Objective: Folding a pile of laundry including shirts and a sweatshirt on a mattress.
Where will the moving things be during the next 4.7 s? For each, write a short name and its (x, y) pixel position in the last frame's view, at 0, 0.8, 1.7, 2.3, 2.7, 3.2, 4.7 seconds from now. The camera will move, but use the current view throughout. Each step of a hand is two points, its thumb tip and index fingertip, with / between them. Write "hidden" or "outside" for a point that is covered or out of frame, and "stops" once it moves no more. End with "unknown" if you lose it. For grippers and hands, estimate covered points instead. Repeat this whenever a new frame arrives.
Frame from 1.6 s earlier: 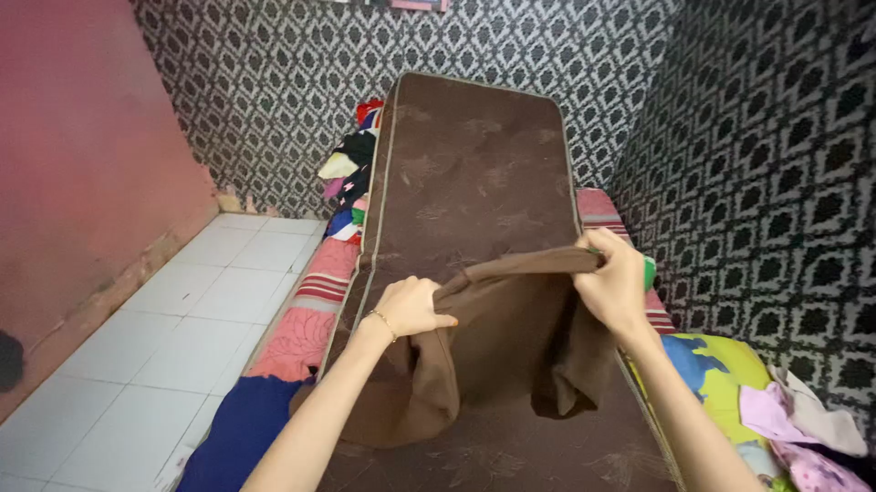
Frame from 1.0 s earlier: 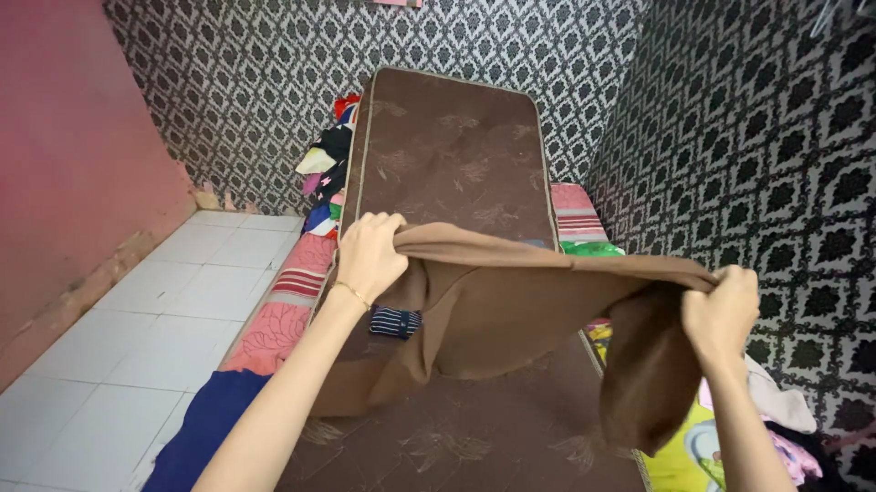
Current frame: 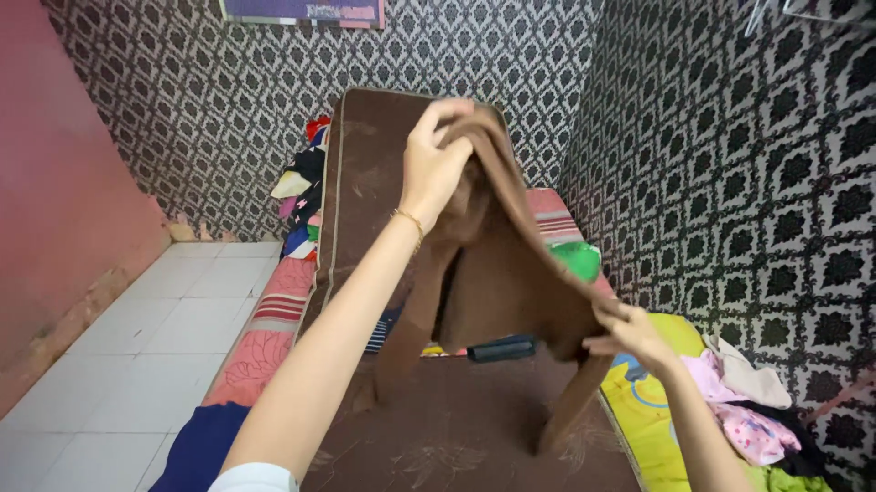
brown hooded sweatshirt: (500, 280) (511, 369) (413, 378) (415, 400) (411, 407) (412, 418) (432, 397)
left hand: (465, 138)/(470, 105) (492, 268)/(496, 265) (325, 398)/(322, 415) (389, 462)/(384, 472) (387, 466)/(377, 484) (401, 455)/(397, 473) (374, 421)/(382, 421)
right hand: (599, 313)/(598, 301) (639, 400)/(630, 396) (432, 376)/(425, 343) (425, 485)/(439, 454) (471, 439)/(471, 427) (495, 477)/(480, 471) (477, 464)/(488, 455)

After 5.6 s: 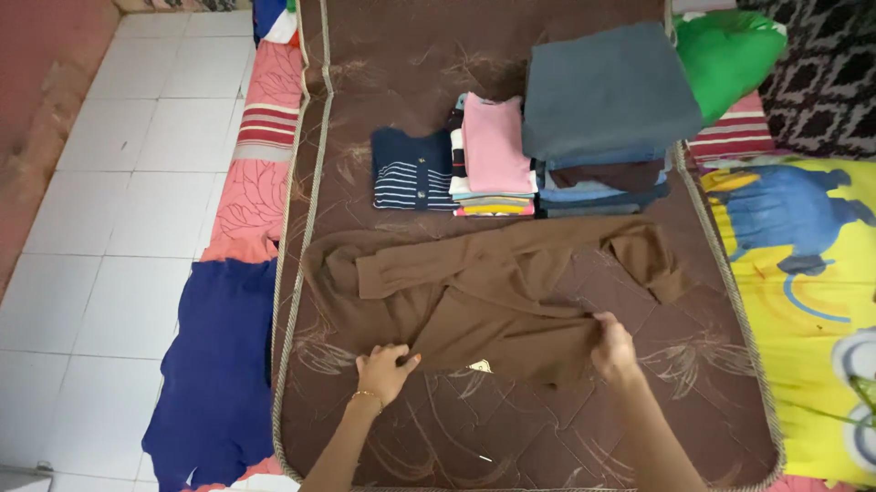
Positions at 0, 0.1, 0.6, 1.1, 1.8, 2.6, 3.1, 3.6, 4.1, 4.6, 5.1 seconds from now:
brown hooded sweatshirt: (479, 303) (479, 307) (471, 310) (462, 308) (464, 309) (458, 309) (469, 304) (502, 340) (486, 379) (465, 352) (578, 256)
left hand: (419, 359)/(406, 362) (416, 365)/(405, 366) (407, 372)/(399, 370) (401, 375)/(393, 375) (400, 368)/(389, 383) (396, 373)/(386, 386) (390, 350)/(386, 346) (325, 241)/(350, 237) (125, 132)/(196, 118) (120, 65)/(189, 66) outside
right hand: (604, 317)/(598, 312) (606, 317)/(608, 321) (601, 337)/(586, 337) (559, 347)/(569, 354) (553, 341)/(589, 306) (576, 347)/(570, 325) (558, 351)/(559, 350) (683, 248)/(686, 216) (765, 225)/(718, 133) (869, 181)/outside unknown

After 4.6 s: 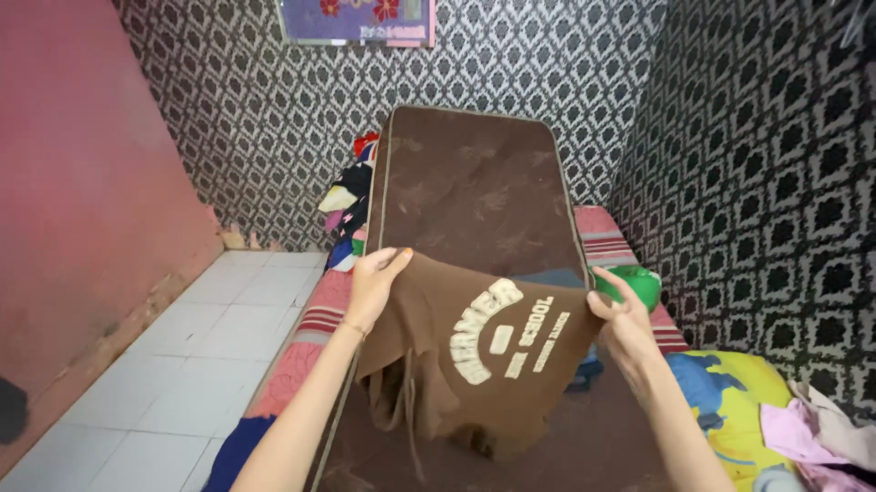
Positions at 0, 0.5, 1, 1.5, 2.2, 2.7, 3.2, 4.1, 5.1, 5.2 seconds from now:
brown hooded sweatshirt: (476, 353) (505, 300) (493, 313) (480, 321) (465, 450) (460, 441) (460, 434) (453, 432) (453, 445) (452, 446)
left hand: (408, 255)/(413, 256) (409, 230)/(413, 235) (411, 238)/(411, 243) (392, 330)/(379, 341) outside outside/(455, 488) outside/(484, 471) outside outside outside
right hand: (590, 298)/(591, 269) (637, 241)/(638, 219) (607, 251)/(596, 247) (578, 363)/(584, 357) outside (512, 456)/(514, 445) (449, 373)/(450, 348) (576, 450)/(567, 448) (522, 478)/(519, 464) (472, 471)/(462, 455)

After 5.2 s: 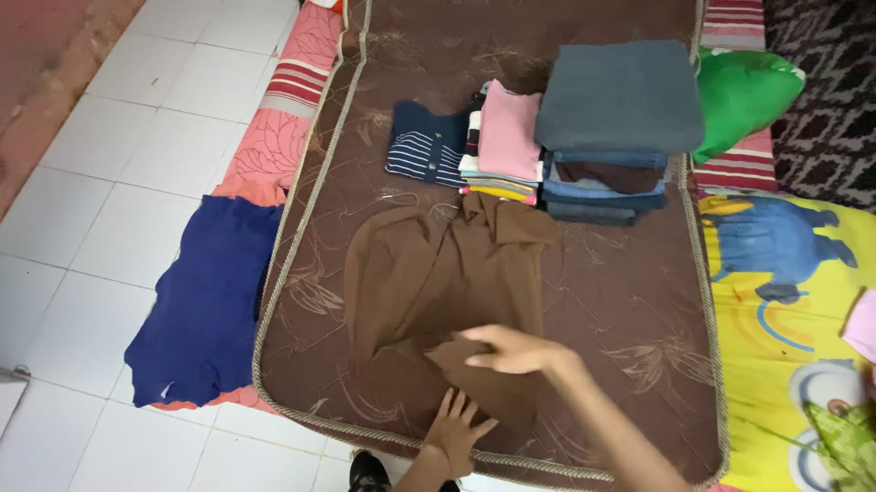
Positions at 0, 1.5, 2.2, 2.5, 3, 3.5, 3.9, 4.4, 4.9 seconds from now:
brown hooded sweatshirt: (449, 314) (452, 307) (450, 291) (461, 290) (455, 287) (454, 310) (456, 324) (442, 322) (447, 342)
left hand: (475, 462)/(495, 421) (318, 250)/(309, 247) (391, 254)/(387, 253) (434, 251)/(435, 234) (411, 252)/(419, 246) (387, 268)/(393, 271) (401, 281)/(403, 280) (387, 298)/(402, 286) (401, 295)/(400, 281)
right hand: (469, 363)/(459, 334) (484, 343)/(485, 310) (527, 256)/(560, 255) (540, 272)/(554, 284) (535, 283)/(539, 279) (567, 337)/(558, 334) (540, 294)/(545, 302) (505, 292)/(498, 295) (528, 311)/(545, 306)

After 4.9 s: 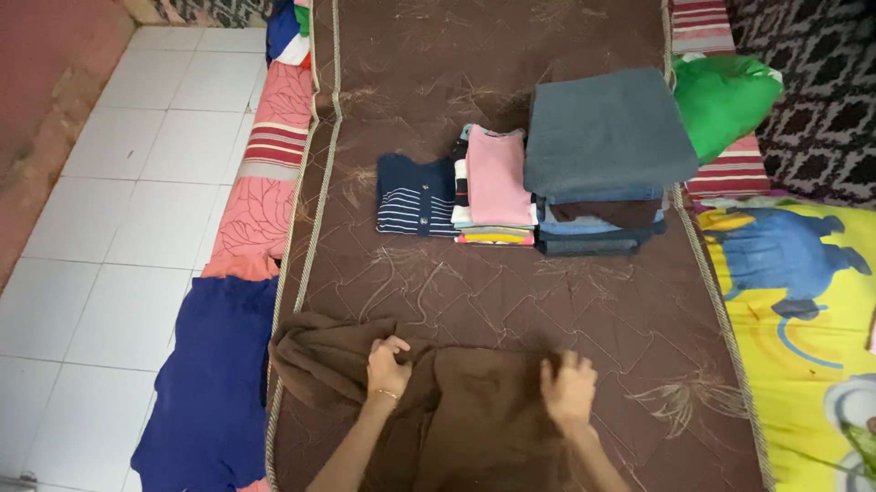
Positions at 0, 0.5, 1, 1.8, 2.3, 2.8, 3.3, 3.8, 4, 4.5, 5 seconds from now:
brown hooded sweatshirt: (463, 410) (460, 386) (448, 330) (450, 326) (456, 339) (449, 339) (456, 333) (451, 328) stops
left hand: (408, 363)/(405, 348) (411, 321)/(405, 316) (417, 283)/(432, 260) (416, 313)/(429, 305) (414, 342)/(453, 317) (405, 351)/(453, 325) (430, 378)/(480, 344) (442, 392)/(476, 355) (461, 408)/(469, 370) (460, 348)/(457, 340) (446, 340)/(443, 317)
right hand: (543, 366)/(560, 356) (565, 344)/(585, 339) (533, 272)/(546, 271) (473, 403)/(458, 400) (454, 486)/(451, 457) (582, 456)/(599, 439) (628, 443)/(666, 432) (546, 452)/(572, 407) (550, 352)/(561, 334) (542, 258)/(549, 260) (500, 351)/(511, 337)

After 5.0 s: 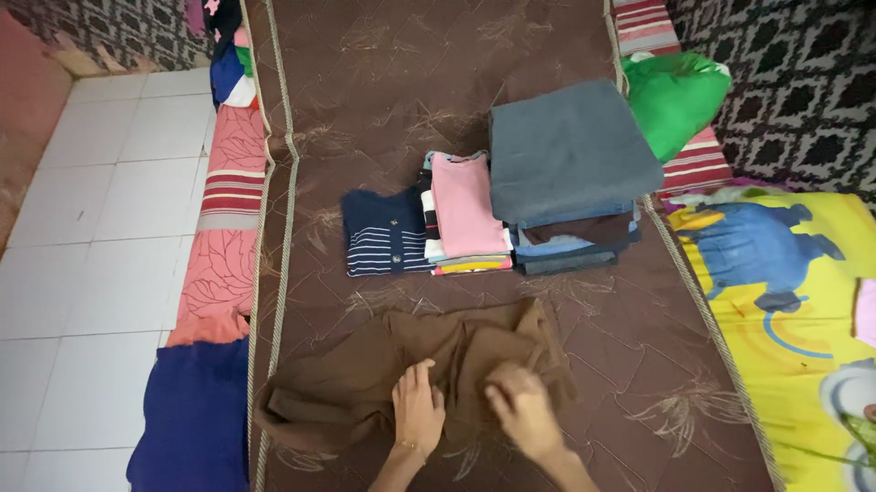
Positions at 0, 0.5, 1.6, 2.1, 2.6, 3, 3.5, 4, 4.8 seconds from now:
brown hooded sweatshirt: (441, 372) (426, 373) (485, 369) (554, 320) (536, 365) (536, 372) (532, 365) (506, 374) (374, 230)
left hand: (434, 389)/(427, 364) (305, 386)/(260, 394) (500, 390)/(479, 354) (473, 324)/(520, 323) (446, 406)/(452, 427) (505, 323)/(478, 311) (513, 316)/(496, 310) (503, 357)/(480, 350) (341, 196)/(344, 204)
right hand: (491, 394)/(501, 375) (518, 366)/(567, 352) (541, 358)/(544, 340) (552, 367)/(529, 317) (566, 424)/(549, 402) (589, 316)/(611, 305) (602, 310)/(603, 316) (549, 354)/(555, 367) (407, 184)/(413, 192)

